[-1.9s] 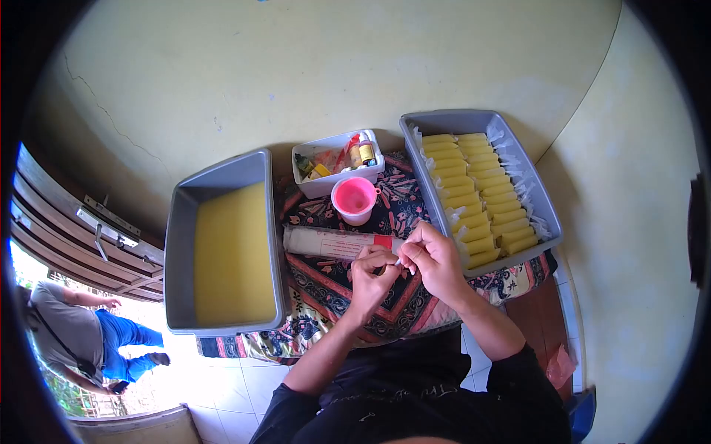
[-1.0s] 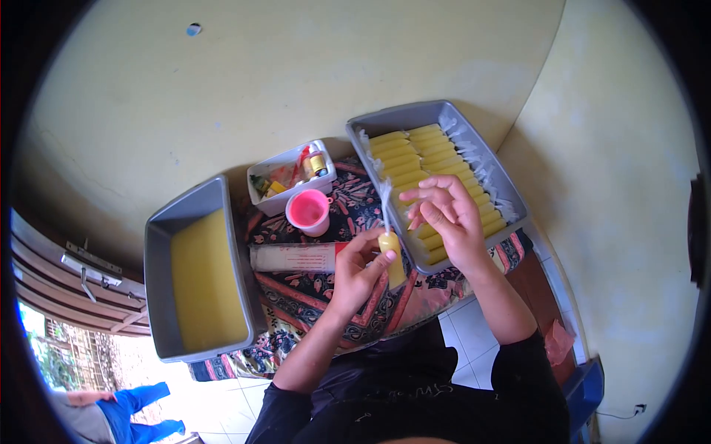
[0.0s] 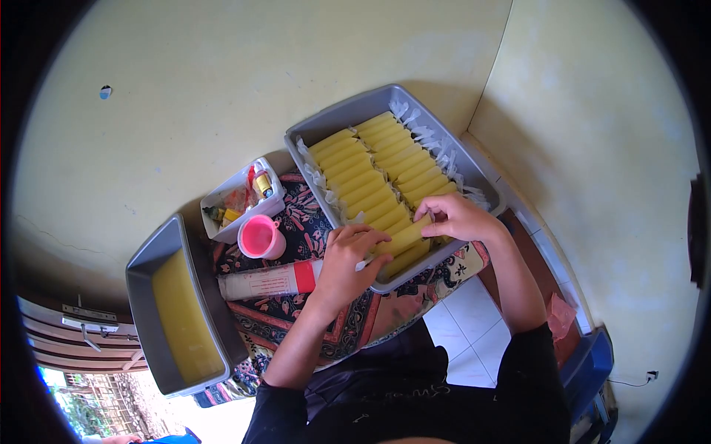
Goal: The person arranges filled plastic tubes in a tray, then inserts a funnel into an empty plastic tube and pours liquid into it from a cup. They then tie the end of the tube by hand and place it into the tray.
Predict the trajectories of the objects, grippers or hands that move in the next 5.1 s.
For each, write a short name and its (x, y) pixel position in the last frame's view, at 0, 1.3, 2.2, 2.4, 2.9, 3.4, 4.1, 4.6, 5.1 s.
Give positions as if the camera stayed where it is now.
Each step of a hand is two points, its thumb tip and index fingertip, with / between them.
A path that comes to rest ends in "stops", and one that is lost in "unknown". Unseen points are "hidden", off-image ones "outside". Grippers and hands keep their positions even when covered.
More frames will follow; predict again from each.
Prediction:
knotted yellow-filled plastic tube: (405, 239) (407, 240) (405, 253) stops
left hand: (388, 255)/(387, 237) (388, 247)/(389, 242) (380, 261)/(381, 262) (380, 261)/(382, 262) (383, 259)/(385, 255) (372, 231)/(372, 226) (365, 245)/(365, 236) (339, 260)/(336, 252) (284, 297)/(278, 290)
right hand: (424, 231)/(419, 218) (425, 238)/(420, 225) (425, 244)/(426, 230) (425, 245)/(428, 233) (428, 244)/(430, 232) (427, 238)/(428, 232) (419, 221)/(418, 220) (415, 216)/(412, 211) (303, 282)/(303, 277)

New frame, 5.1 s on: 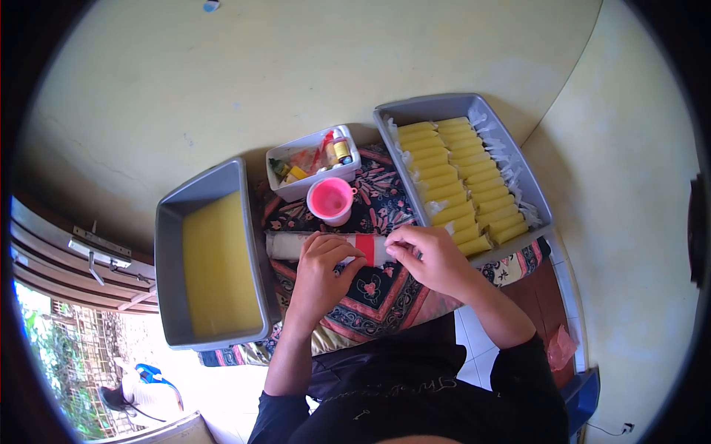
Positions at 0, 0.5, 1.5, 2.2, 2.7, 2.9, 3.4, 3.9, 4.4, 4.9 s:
clear plastic tube bag: hidden hidden (381, 248) (381, 236) (377, 243) (394, 240) (397, 234) (376, 302) (329, 277) (326, 267)
left hand: (361, 261)/(357, 252) (368, 261)/(370, 242) (365, 240)/(365, 235) (375, 245)/(374, 234) (374, 252)/(373, 238) (376, 251)/(376, 238) (366, 235)/(381, 230) (348, 259)/(353, 247) (309, 254)/(311, 253) (306, 249)/(303, 247)
right hand: (392, 248)/(392, 243) (390, 249)/(387, 234) (378, 256)/(389, 245) (384, 242)/(388, 237) (401, 233)/(395, 228) (447, 230)/(439, 218) (433, 272)/(430, 257) (377, 259)/(375, 265) (339, 224)/(335, 208) (335, 210)/(334, 206)

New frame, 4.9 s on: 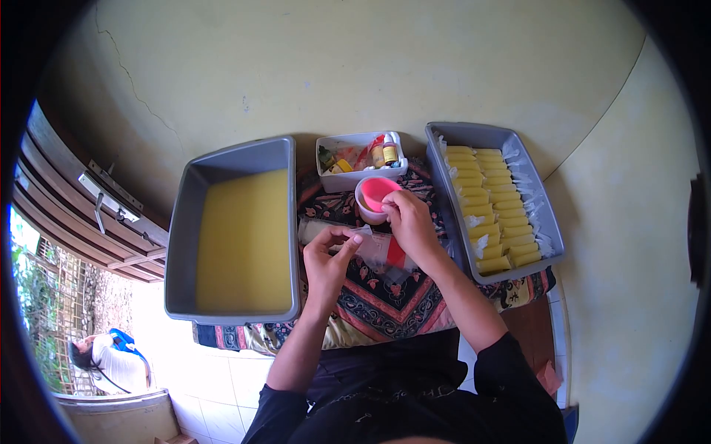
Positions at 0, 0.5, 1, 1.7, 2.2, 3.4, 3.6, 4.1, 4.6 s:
clear plastic tube bag: (374, 255) (378, 265) (381, 269) (367, 272) (360, 271) (377, 273) (377, 269) (373, 253) (368, 252)
pink funnel: (380, 193) (407, 189) (400, 198) (367, 206) (341, 215) (379, 216) (379, 211) (374, 204) (364, 197)
translucent plastic cup: (369, 211) (369, 211) (369, 211) (369, 211) (377, 198) (398, 159) (399, 154) (401, 140) (418, 131)
left hand: (358, 235)/(355, 232) (368, 226)/(363, 222) (375, 229)/(369, 222) (370, 235)/(364, 223) (346, 238)/(345, 233) (378, 240)/(375, 232) (380, 237)/(376, 227) (377, 230)/(374, 216) (370, 228)/(368, 214)
right hand: (388, 205)/(389, 201) (429, 205)/(429, 199) (416, 217)/(418, 210) (382, 224)/(383, 208) (390, 202)/(393, 211) (418, 187)/(425, 197) (419, 183)/(428, 194) (424, 169)/(429, 181) (439, 154)/(435, 166)

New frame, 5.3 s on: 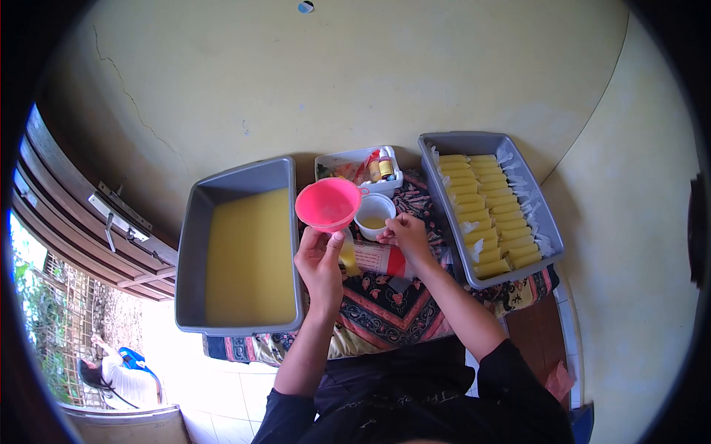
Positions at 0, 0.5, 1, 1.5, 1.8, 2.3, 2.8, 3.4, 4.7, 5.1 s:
clear plastic tube bag: (348, 254) (360, 259) (359, 255) (368, 257) (389, 252) (401, 258) (399, 254) (399, 254) (465, 217) (466, 213)
pink funnel: (328, 205) (357, 206) (379, 203) stops
left hand: (340, 230)/(336, 221) (362, 233)/(355, 221) (356, 229)/(353, 226) (369, 230)/(368, 227) (371, 226)/(384, 221) (385, 242)/(398, 243) (386, 242)/(398, 244) (387, 241)/(397, 244) (456, 186)/(477, 190) (473, 193)/(479, 205)
right hand: (390, 215)/(391, 223) (377, 226)/(383, 203) (385, 213)/(392, 206) (381, 240)/(381, 225) (389, 226)/(391, 223) (396, 214)/(400, 218) (394, 213)/(398, 218) (395, 211)/(397, 218) (485, 157)/(480, 163) (496, 157)/(494, 160)

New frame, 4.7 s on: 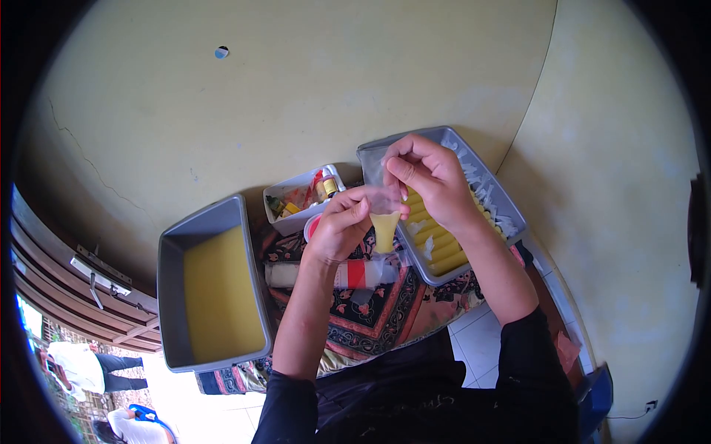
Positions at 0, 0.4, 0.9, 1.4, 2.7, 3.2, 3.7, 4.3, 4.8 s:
clear plastic tube bag: (384, 222) (388, 217) (370, 232) (373, 251) (358, 247) (355, 254) (347, 249) stops
left hand: (369, 194)/(397, 192) (391, 196)/(404, 206) (383, 201)/(390, 211) (383, 213)/(381, 217) (366, 240)/(363, 233) (364, 245)/(359, 237) (341, 226)/(351, 230) (347, 229)/(357, 236) (347, 233)/(352, 225)
right hand: (390, 159)/(388, 167) (407, 155)/(406, 159) (397, 200)/(375, 185) (390, 212)/(392, 208) (366, 231)/(371, 225) (366, 226)/(373, 227) (362, 180)/(368, 194) (364, 196)/(366, 164) (365, 195)/(362, 182)

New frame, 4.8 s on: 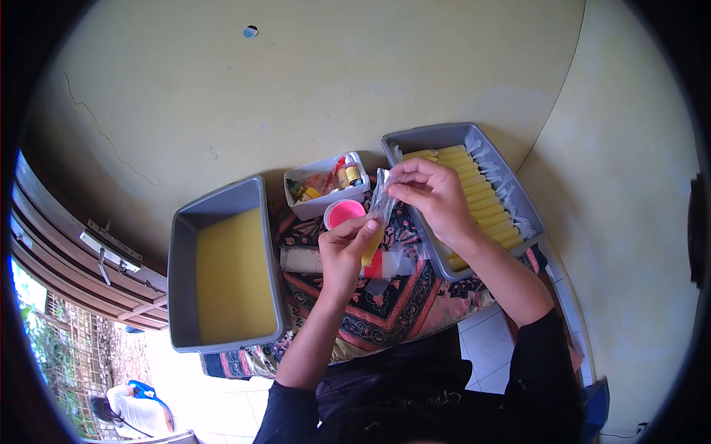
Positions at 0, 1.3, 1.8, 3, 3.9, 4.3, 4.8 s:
clear plastic tube bag: (373, 235) (384, 257) (380, 253) (378, 240) (380, 245) (376, 252) (370, 276)
left hand: (372, 221)/(377, 213) (375, 246)/(384, 251) (371, 243)/(380, 248) (358, 204)/(371, 199) (382, 213)/(386, 233) (384, 215)/(385, 229) (383, 248)/(386, 252)
right hand: (393, 183)/(391, 170) (363, 211)/(364, 208) (358, 211)/(360, 208) (385, 183)/(385, 181) (413, 181)/(400, 163) (395, 212)/(391, 206) (395, 249)/(403, 246)

